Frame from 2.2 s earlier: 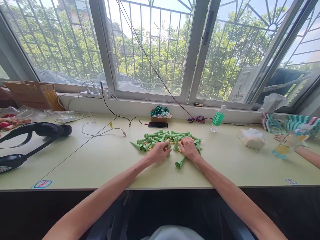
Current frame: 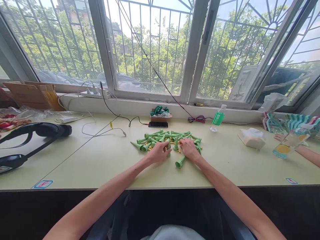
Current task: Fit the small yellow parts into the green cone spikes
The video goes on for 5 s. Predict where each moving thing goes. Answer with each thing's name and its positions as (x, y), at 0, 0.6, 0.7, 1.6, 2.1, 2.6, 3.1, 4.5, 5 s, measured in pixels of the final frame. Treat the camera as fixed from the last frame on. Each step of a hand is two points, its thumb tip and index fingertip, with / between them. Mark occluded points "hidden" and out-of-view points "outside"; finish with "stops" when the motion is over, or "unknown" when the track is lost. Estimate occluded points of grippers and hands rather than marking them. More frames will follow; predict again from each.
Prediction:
small yellow part: hidden hidden hidden hidden hidden hidden (184, 136) (170, 144) (171, 144)
left hand: (172, 149)/(169, 151) (172, 149)/(169, 152) (172, 149)/(169, 152) (172, 150)/(168, 152) (172, 149)/(169, 152) (171, 152)/(170, 153) (170, 151)/(170, 152) (171, 145)/(169, 145) (171, 143)/(168, 144)
right hand: (182, 145)/(180, 145) (182, 142)/(181, 145) (182, 141)/(181, 144) (182, 143)/(180, 144) (181, 143)/(180, 145) (183, 138)/(182, 140) (185, 137)/(183, 138) (172, 148)/(170, 147) (172, 146)/(171, 147)

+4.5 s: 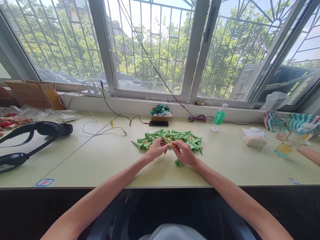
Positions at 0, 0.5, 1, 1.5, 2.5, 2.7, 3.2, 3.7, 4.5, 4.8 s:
left hand: (171, 144)/(169, 144) (171, 143)/(169, 143) (171, 143)/(169, 144) (171, 143)/(169, 145) (169, 146)/(167, 148) (170, 147)/(166, 149) (169, 149)/(168, 150) stops

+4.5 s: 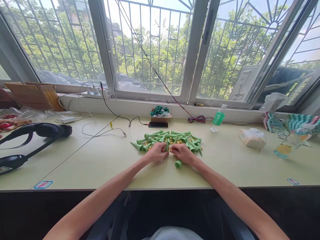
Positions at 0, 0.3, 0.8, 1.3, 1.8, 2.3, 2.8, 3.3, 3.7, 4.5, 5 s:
right hand: (171, 150)/(172, 153) (171, 151)/(171, 152) (171, 150)/(171, 151) (172, 149)/(171, 147) (172, 148)/(171, 146) (171, 148)/(170, 149) (172, 148)/(174, 153) (171, 148)/(171, 148) (171, 150)/(170, 147) (172, 146)/(175, 152) (173, 146)/(177, 153)

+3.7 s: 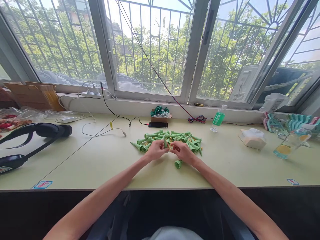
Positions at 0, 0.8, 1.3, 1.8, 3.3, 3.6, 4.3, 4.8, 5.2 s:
right hand: (171, 150)/(170, 147) (172, 146)/(174, 152) (173, 146)/(177, 153) (173, 146)/(172, 148) (172, 147)/(173, 152) (172, 147)/(170, 149) stops

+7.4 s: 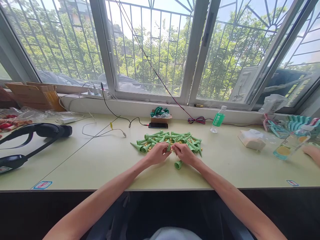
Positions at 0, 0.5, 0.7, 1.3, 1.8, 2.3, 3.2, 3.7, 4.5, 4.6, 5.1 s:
right hand: (173, 147)/(175, 153) (173, 146)/(173, 151) (173, 146)/(172, 149) (172, 149)/(170, 147) (172, 149)/(170, 148) (172, 149)/(170, 150) (172, 149)/(170, 150) (173, 148)/(176, 154) (173, 146)/(174, 153) (173, 147)/(172, 150) (172, 149)/(170, 146)

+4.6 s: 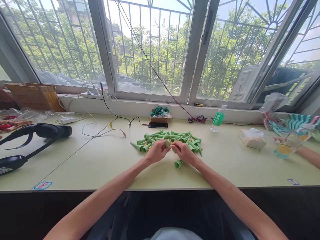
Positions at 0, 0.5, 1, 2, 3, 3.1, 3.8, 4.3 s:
right hand: (173, 146)/(172, 150) (172, 149)/(170, 146) (173, 148)/(178, 154) (173, 145)/(175, 151) (172, 149)/(172, 153) (172, 149)/(172, 153) (173, 147)/(175, 154) (173, 146)/(172, 149)

